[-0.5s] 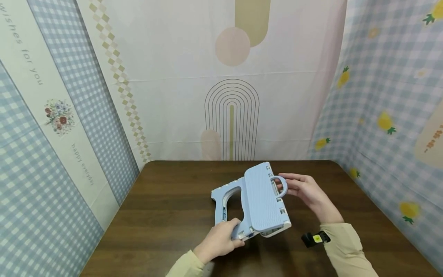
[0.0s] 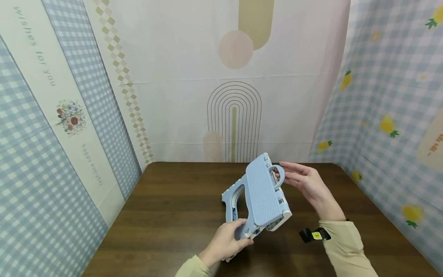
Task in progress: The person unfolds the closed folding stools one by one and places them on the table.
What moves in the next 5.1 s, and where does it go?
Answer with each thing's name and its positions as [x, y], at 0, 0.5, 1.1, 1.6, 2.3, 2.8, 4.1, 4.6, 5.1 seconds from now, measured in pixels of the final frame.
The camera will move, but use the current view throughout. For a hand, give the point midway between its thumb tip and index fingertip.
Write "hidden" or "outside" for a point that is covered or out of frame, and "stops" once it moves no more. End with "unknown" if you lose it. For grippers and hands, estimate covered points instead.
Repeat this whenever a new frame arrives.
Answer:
left hand: [253, 232] [258, 231] [258, 228] [261, 222] [259, 223] [258, 225] [240, 229] [236, 227] [238, 223]
right hand: [283, 168] [274, 163] [262, 160] [268, 164] [259, 221] [255, 221] [263, 224] [267, 221] [269, 218]

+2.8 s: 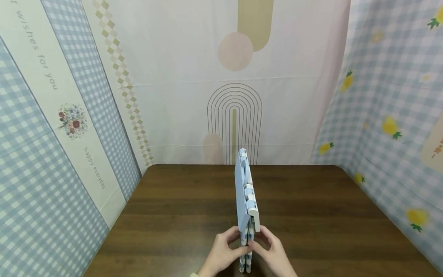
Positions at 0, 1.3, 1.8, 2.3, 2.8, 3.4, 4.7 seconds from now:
light blue and white folding stool: [246, 209] [242, 213] [242, 213] [244, 210] [243, 211] [242, 211] [228, 218]
left hand: [252, 237] [233, 241] [229, 238] [231, 234] [219, 202] [241, 181] [228, 189]
right hand: [249, 233] [257, 236] [262, 234] [265, 230] [270, 197] [249, 178] [239, 188]

